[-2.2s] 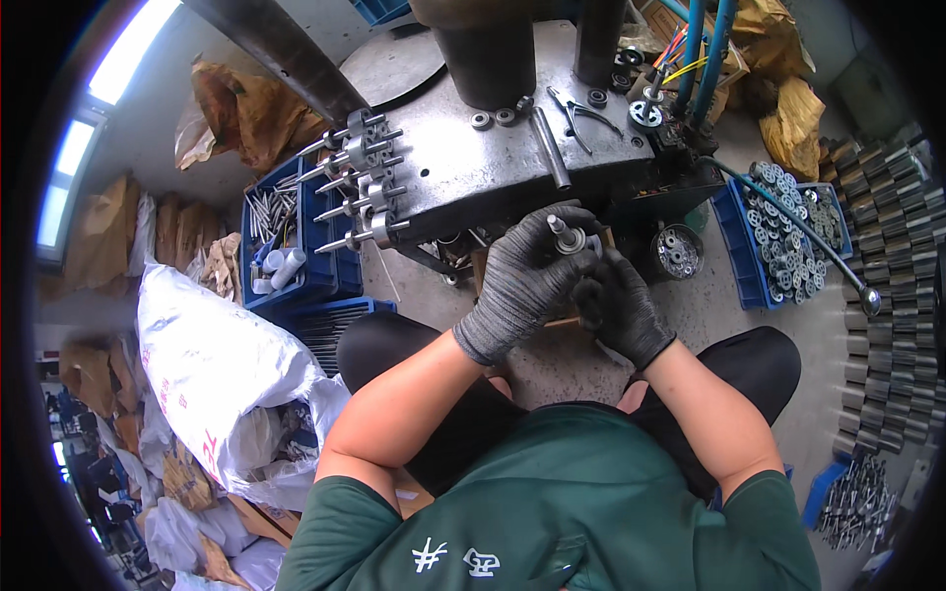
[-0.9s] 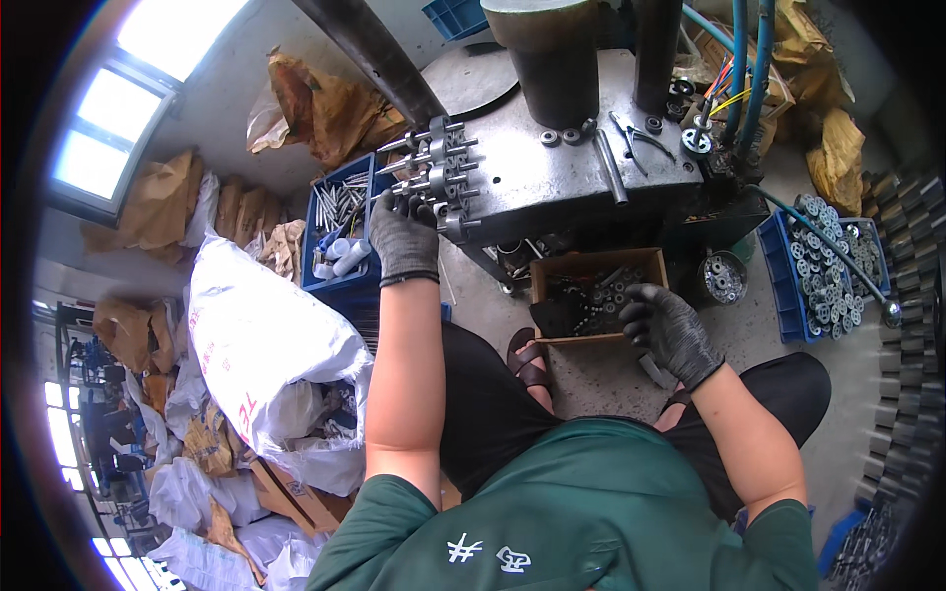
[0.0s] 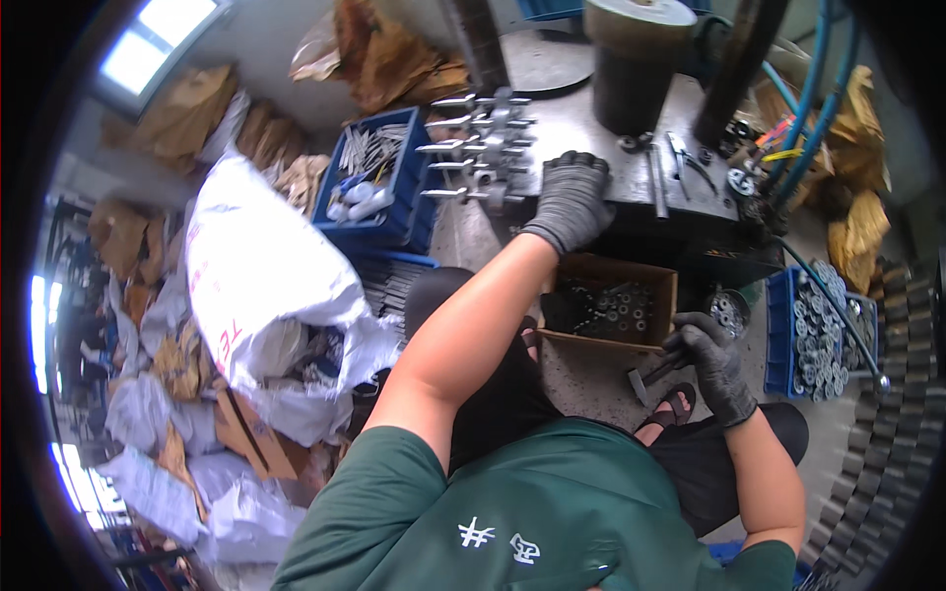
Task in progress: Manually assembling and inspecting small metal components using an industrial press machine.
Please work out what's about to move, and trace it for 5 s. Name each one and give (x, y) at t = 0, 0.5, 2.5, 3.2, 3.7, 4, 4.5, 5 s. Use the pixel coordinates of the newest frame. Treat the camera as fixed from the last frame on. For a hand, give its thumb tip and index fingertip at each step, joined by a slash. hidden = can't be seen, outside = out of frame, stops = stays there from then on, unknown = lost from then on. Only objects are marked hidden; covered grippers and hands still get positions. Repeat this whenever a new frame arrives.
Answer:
small ring bearing: hidden hidden hidden (702, 287) (732, 266) (750, 273) (691, 286) (728, 274)
stepped steel shaft: hidden hidden hidden (392, 229) (705, 299) (716, 309) (660, 263) (692, 318)
left hand: (608, 204)/(602, 178) (679, 285)/(677, 244) (390, 335)/(393, 320) (407, 248)/(402, 218) (703, 329)/(705, 303) (700, 349)/(707, 319) (683, 288)/(689, 265) (684, 342)/(683, 335)
right hand: (684, 334)/(669, 327) (698, 309)/(683, 299) (672, 316)/(665, 304) (700, 284)/(695, 269) (737, 278)/(740, 252) (751, 284)/(754, 259) (694, 283)/(691, 270) (730, 284)/(732, 261)

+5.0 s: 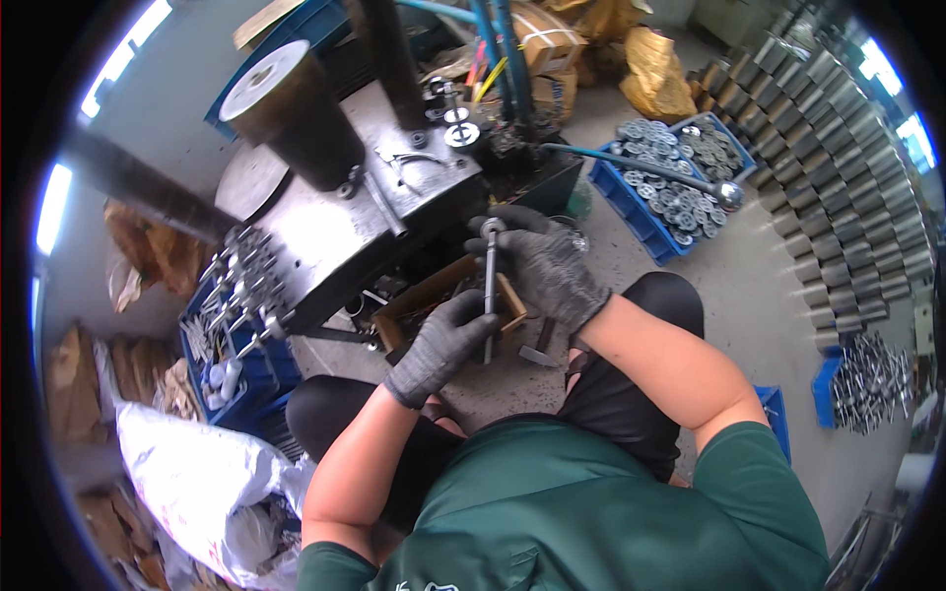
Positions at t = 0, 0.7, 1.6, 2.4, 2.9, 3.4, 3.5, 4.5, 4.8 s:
stepped steel shaft: (489, 291) (502, 272) (595, 216) hidden hidden hidden hidden hidden hidden
round perforated metal rotor: hidden hidden hidden hidden hidden hidden hidden (563, 201) (470, 239)
left hand: (496, 319)/(499, 309) (506, 310)/(503, 293) (510, 340)/(500, 318) (507, 362)/(503, 342) (507, 367)/(504, 349) (477, 386)/(468, 370) (504, 372)/(497, 357) (516, 344)/(516, 325) (521, 305)/(521, 274)
right hand: (499, 235)/(492, 211) (504, 224)/(489, 226) (599, 227)/(591, 218) (697, 229)/(700, 228) (708, 214)/(710, 219) (628, 225)/(649, 227) (676, 215)/(696, 218) (564, 228)/(562, 196) (471, 271)/(467, 219)

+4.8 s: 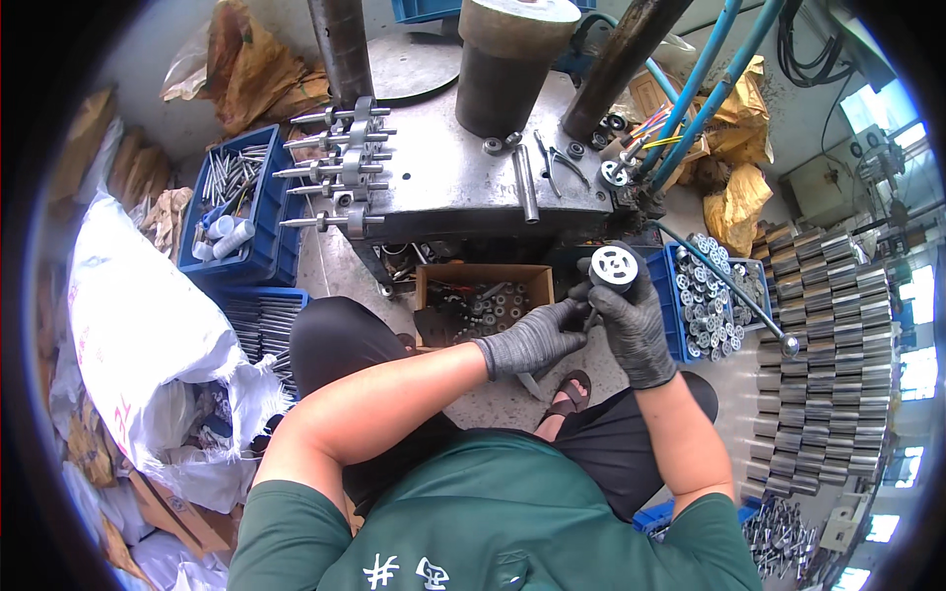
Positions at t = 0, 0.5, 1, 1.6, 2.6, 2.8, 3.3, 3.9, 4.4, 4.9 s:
small ring bearing: hidden (546, 279) (540, 236) (547, 225) (544, 229) (541, 243) (538, 73) outside outside outside
stepped steel shaft: hidden (547, 286) (547, 263) (551, 248) (548, 255) (541, 269) (548, 100) outside outside outside
round perforated metal rotor: (613, 269) (643, 257) (608, 258) (569, 16) outside stops
steel pressing sleeve tube: (526, 183) (526, 183) (525, 183) (530, 185) (530, 187) (536, 190) (487, 0) outside outside outside
blue press lever with ball knob: (727, 279) (727, 279) (727, 279) (727, 279) (727, 279) (724, 275) (761, 249) (737, 205) (745, 231) (702, 291)
left hand: (584, 338)/(594, 313) (556, 316)/(561, 310) (559, 271)/(560, 267) (563, 254)/(561, 247) (555, 256)/(550, 228) (548, 269)/(542, 229) (553, 92)/(542, 36) outside outside outside
right hand: (597, 293)/(606, 249) (630, 268)/(644, 239) (601, 271)/(613, 244) (563, 25)/(577, 10) (684, 183)/(682, 161) (753, 291)/(749, 273) (805, 210)/(817, 181) (779, 129)/(781, 134) (786, 178)/(793, 174) (706, 366)/(709, 362)

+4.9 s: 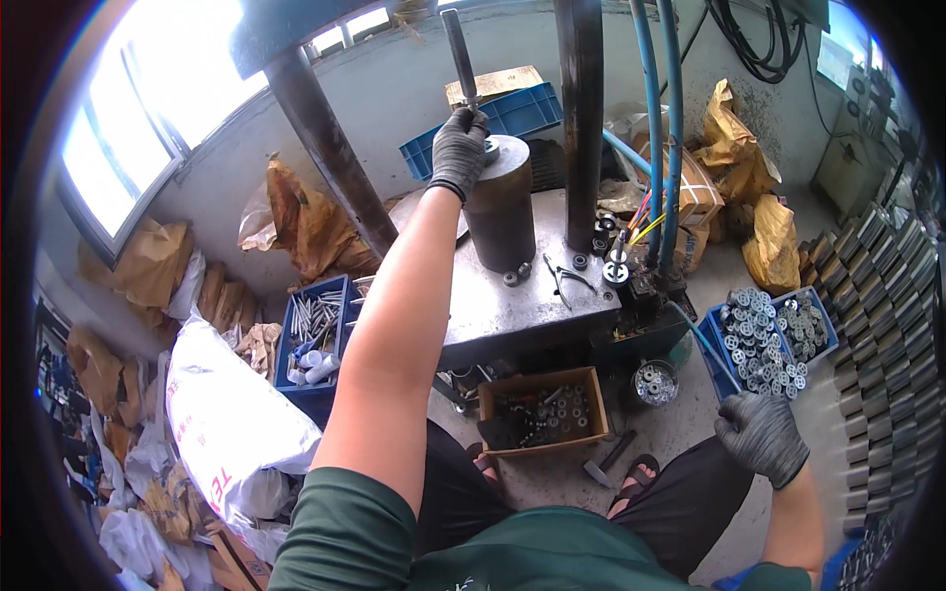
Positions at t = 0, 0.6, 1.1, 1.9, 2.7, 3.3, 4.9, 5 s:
steel pressing sleeve tube: (460, 53) (464, 53) (467, 53) (467, 67) (471, 75) (471, 79) (460, 71) (463, 72)
blue press lever with ball knob: (711, 352) (709, 351) (710, 352) (721, 291) (707, 350) (709, 341) (717, 258) (720, 257)
right hand: (724, 421)/(730, 416) (728, 418)/(738, 422) (731, 418)/(738, 421) (766, 221)/(764, 208) (725, 429)/(731, 428) (743, 405)/(738, 393) (733, 149)/(738, 149) (733, 150)/(739, 150)

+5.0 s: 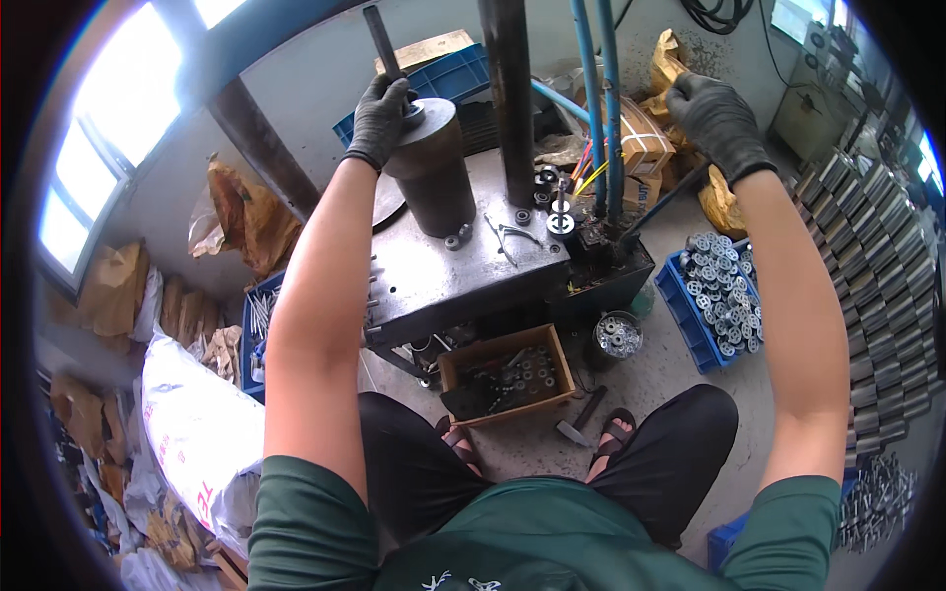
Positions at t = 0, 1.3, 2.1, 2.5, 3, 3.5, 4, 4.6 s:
small ring bearing: hidden (511, 305) (521, 339) (519, 343) (523, 332) (517, 344) (385, 322) hidden
stepped steel shaft: hidden (513, 322) (511, 333) (511, 337) (518, 327) (511, 338) (384, 325) (342, 328)
round perforated metal rotor: (412, 115) (523, 334) (540, 350) (542, 358) (547, 349) (537, 357) (420, 327) (358, 329)
steel pressing sleeve tube: (383, 43) (483, 258) stops
blue press lever with ball knob: (668, 199) (696, 278) stops
left hand: (404, 80)/(409, 81) (506, 290)/(518, 300) (536, 350)/(532, 318) (536, 356)/(530, 322) (509, 343)/(511, 300) (527, 356)/(512, 306) (380, 318)/(374, 311) (315, 320)/(320, 322)
right hand: (671, 89)/(679, 90) (588, 332)/(582, 316) (570, 337)/(541, 353) (571, 337)/(533, 343) (575, 353)/(546, 345) (563, 342)/(535, 361) (559, 341)/(525, 363) (557, 344)/(525, 361)

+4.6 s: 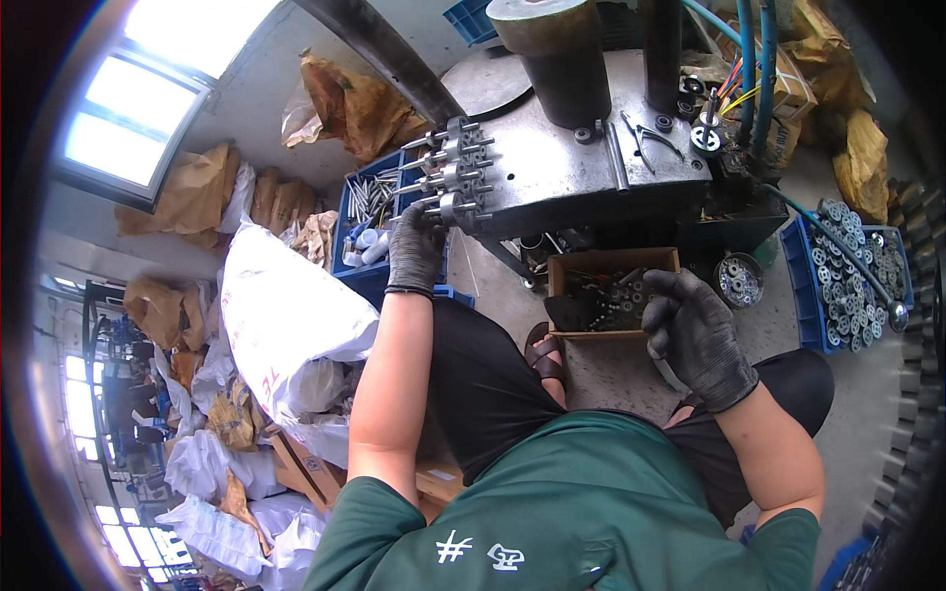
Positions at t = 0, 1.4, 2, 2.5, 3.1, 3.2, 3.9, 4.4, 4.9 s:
stepped steel shaft: hidden hidden (444, 343) (412, 271) (690, 211) (693, 211) (695, 218) (638, 233) (638, 251)
left hand: (418, 203)/(423, 205) (430, 364)/(428, 355) (438, 346)/(430, 350) (407, 268)/(401, 259) (576, 158)/(566, 133) (568, 173)/(572, 144) (552, 186)/(549, 178) (627, 229)/(629, 208) (642, 267)/(639, 243)
right hand: (691, 271)/(652, 281) (749, 291)/(746, 286) (756, 295)/(759, 290) (652, 297)/(651, 277) (736, 235)/(735, 217) (732, 235)/(733, 211) (700, 225)/(683, 222) (641, 249)/(640, 238) (653, 260)/(647, 236)

